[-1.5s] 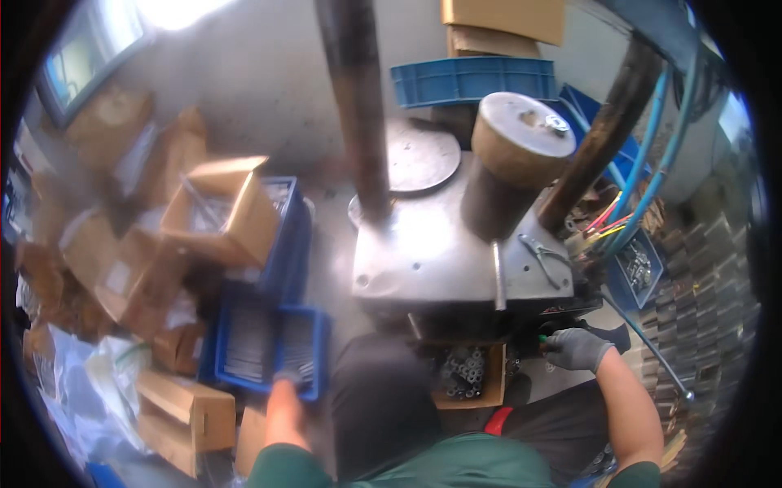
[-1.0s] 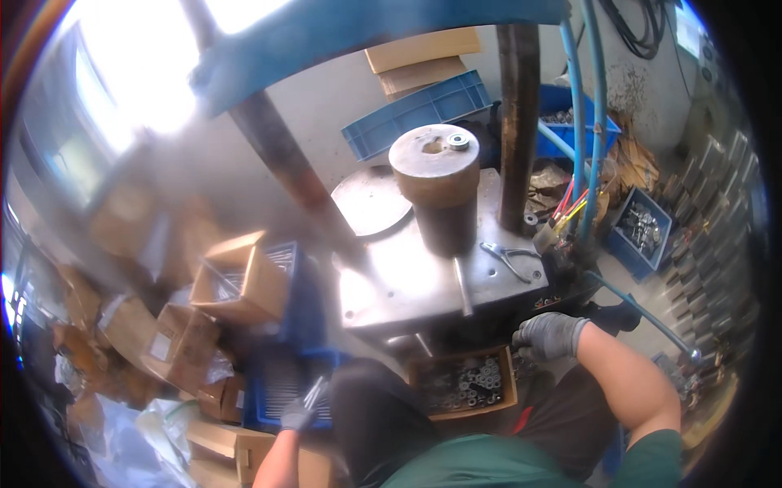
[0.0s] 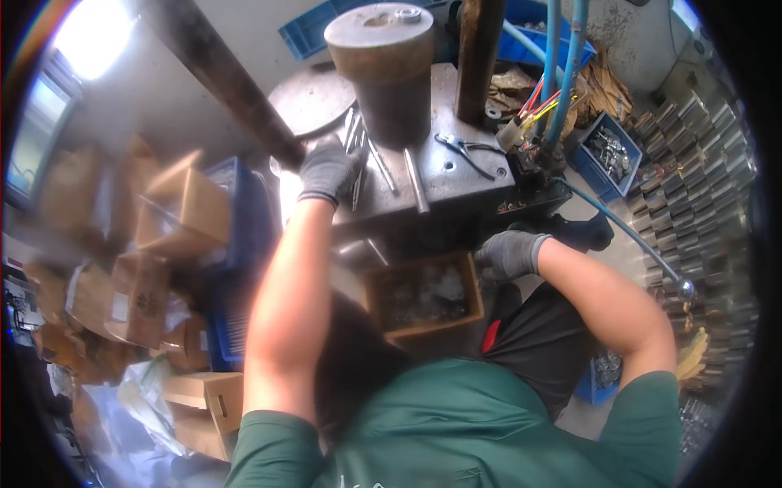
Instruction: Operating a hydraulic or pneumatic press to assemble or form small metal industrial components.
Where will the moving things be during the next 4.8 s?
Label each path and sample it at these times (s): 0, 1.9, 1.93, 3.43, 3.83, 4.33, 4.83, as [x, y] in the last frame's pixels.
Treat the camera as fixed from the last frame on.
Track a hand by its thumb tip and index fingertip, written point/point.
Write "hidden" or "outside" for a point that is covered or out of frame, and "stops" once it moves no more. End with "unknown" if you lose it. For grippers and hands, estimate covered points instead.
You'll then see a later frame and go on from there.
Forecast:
handful of metal rings: hidden hidden hidden hidden hidden [453, 188] [434, 171]
left hand: [363, 149]/[334, 145] [352, 173]/[343, 163] [351, 174]/[342, 165] [361, 166]/[350, 157] [350, 163]/[337, 150] [344, 174]/[334, 155] [333, 168]/[327, 154]
right hand: [488, 277]/[481, 268] [385, 314]/[386, 309] [385, 317]/[385, 312] [433, 314]/[437, 309] [430, 298]/[431, 288] [452, 208]/[445, 198] [439, 179]/[430, 167]

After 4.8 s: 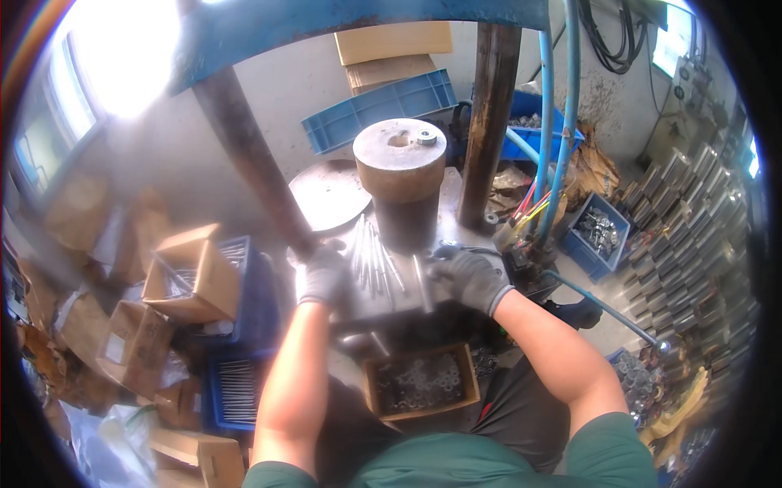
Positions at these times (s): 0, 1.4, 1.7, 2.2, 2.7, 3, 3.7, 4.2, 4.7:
steel shaft with collar: hidden [463, 299] [460, 299] [459, 298] [458, 297] [473, 271] hidden hidden [583, 451]
left hand: [345, 260]/[339, 246] [469, 338]/[474, 317] [466, 335]/[470, 310] [463, 332]/[465, 308] [459, 319]/[456, 301] [450, 303]/[444, 283] [359, 254]/[351, 246] [349, 252]/[341, 243] [341, 249]/[332, 242]
right hand: [441, 276]/[434, 265] [473, 262]/[465, 252] [480, 253]/[471, 243] [468, 261]/[454, 271] [474, 273]/[460, 264] [465, 280]/[455, 267] [493, 291]/[491, 278] [581, 411]/[579, 410] [597, 424]/[593, 424]

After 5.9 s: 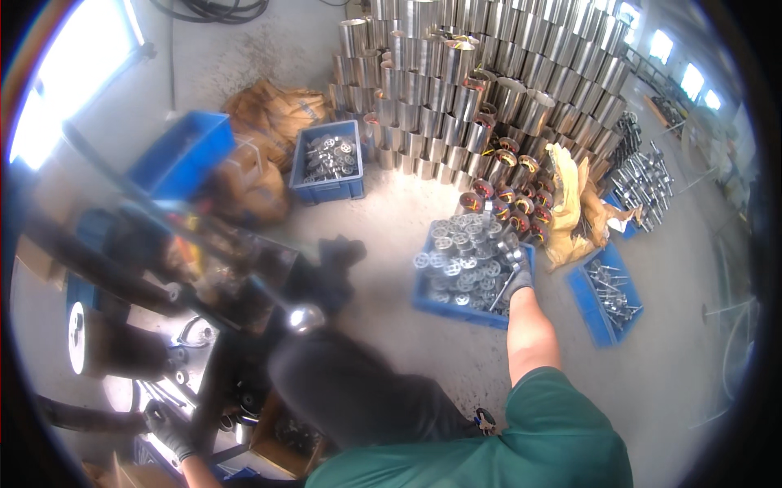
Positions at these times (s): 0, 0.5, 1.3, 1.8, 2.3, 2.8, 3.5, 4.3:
steel shaft with collar: [503, 289] [497, 301] [222, 410] [221, 374] [237, 389] [258, 391] [257, 371] [256, 376]
perforated cylindrical rotor: [516, 256] [507, 269] [184, 388] [92, 311] [94, 310] [94, 310] [87, 322] [75, 332]
wide metal washer: [75, 324] [75, 324] [75, 324] [87, 306] [100, 290] [194, 300] [187, 310] [179, 323]
small metal ring: hidden hidden hidden [226, 378] [236, 389] [259, 392] [244, 366] hidden
left hand: [156, 402]/[155, 400] [156, 412]/[155, 406] [253, 408]/[255, 388] [246, 391]/[241, 373] [253, 397]/[257, 385] [280, 395]/[288, 388] [249, 368]/[255, 362] [239, 372]/[241, 364]
right hand: [516, 247]/[505, 247] [508, 255]/[499, 251] [186, 419]/[163, 378] [90, 338]/[81, 314] [101, 289]/[94, 281] [197, 294]/[190, 288] [82, 335]/[82, 315] [90, 320]/[83, 303]

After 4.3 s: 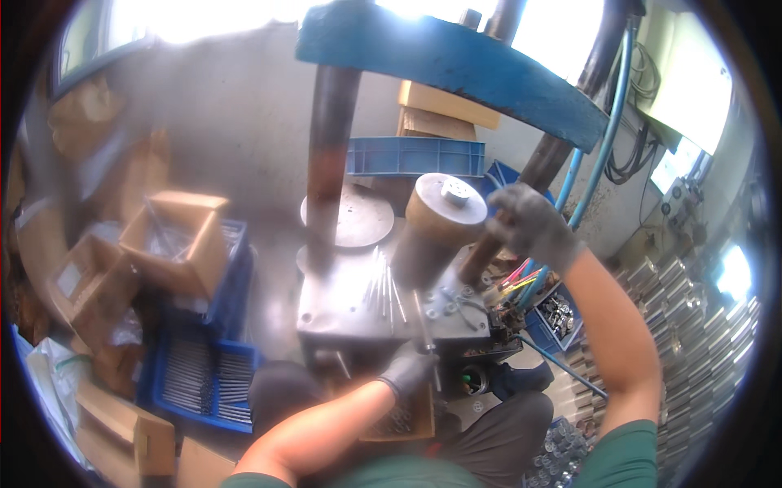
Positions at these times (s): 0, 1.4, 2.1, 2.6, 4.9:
steel shaft with collar: [435, 368] [420, 168] [420, 168] [432, 170] [461, 162]
steel pressing tube: [424, 321] [376, 115] [399, 98] [441, 98] [479, 113]
blue lever with ball knob: [565, 368] [587, 309] [588, 310] [589, 311] hidden
left hand: [436, 355]/[433, 349] [420, 152]/[413, 137] [426, 150]/[418, 129] [444, 146]/[442, 134] [462, 151]/[452, 148]
right hand: [492, 223]/[494, 208] [588, 254]/[589, 246] [590, 257]/[588, 250] [590, 259]/[589, 248] [608, 305]/[619, 287]

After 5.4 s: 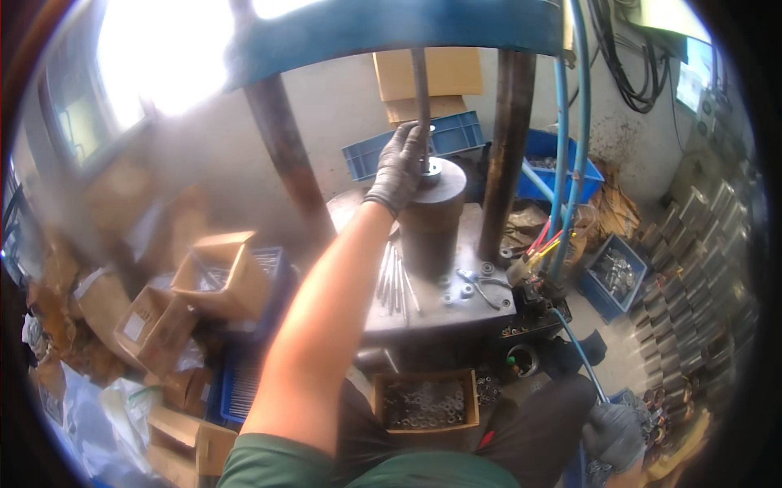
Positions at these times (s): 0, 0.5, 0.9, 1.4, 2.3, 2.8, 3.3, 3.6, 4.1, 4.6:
steel shaft with collar: [426, 155] [422, 157] [424, 158] [423, 159] hidden hidden hidden [434, 368] [394, 352] [298, 275]
steel pressing tube: [422, 90] [417, 96] [419, 103] [418, 105] [418, 105] [433, 126] [433, 309] [425, 309] stops
perforated cylindrical rotor: [429, 172] [429, 172] [429, 172] [429, 172] [426, 174] [422, 185] [435, 321] [438, 370] [403, 353] [311, 282]
blue lever with ball knob: [583, 359] [585, 354] [586, 353] [587, 351] [603, 307] [598, 275] [604, 297] [602, 318] [599, 327] [593, 322]
left hand: [421, 125]/[428, 128] [419, 131]/[424, 133] [422, 138]/[426, 137] [419, 142]/[425, 141] [420, 139]/[426, 136] [430, 160]/[428, 147] [440, 333]/[452, 346] [430, 331]/[442, 344] [392, 336]/[389, 330] [311, 278]/[312, 280]
right hand: [588, 426]/[590, 418] [594, 418]/[596, 409] [595, 420]/[597, 411] [602, 412]/[598, 402] [643, 272]/[644, 260] [617, 192]/[621, 191] [635, 242]/[639, 237] [641, 287]/[644, 278] [637, 313]/[642, 297] [632, 312]/[638, 295]

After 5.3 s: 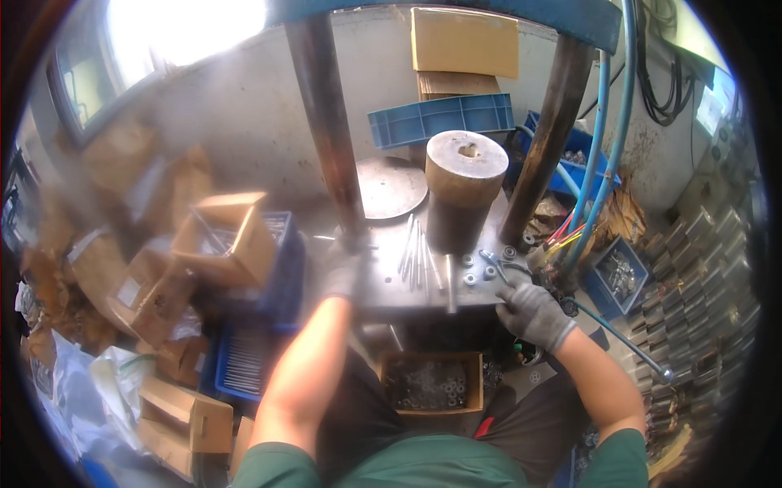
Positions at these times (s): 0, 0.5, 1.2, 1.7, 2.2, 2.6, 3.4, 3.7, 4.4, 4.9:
steel shaft: hidden hidden [383, 265] [385, 262] [374, 247] [456, 269] [490, 301] [491, 303] [541, 319] hidden
small metal ring: [489, 272] [471, 281] [513, 272] [513, 266] [506, 270] [502, 264] [505, 271] [504, 279] hidden hidden
left hand: [367, 247]/[356, 237] [368, 245]/[358, 235] [392, 299]/[385, 288] [378, 273]/[382, 266] [388, 261]/[387, 251] [451, 308]/[448, 306] [481, 324]/[485, 312] [482, 327]/[485, 317] [394, 254]/[381, 237] [393, 249]/[390, 242]
right hand: [501, 311]/[499, 296] [468, 292]/[469, 285] [508, 272]/[508, 269] [513, 268]/[508, 257] [507, 270]/[501, 258] [507, 265]/[501, 253] [505, 269]/[490, 271] [502, 273]/[490, 280] [543, 331]/[540, 323] [574, 457]/[577, 455]

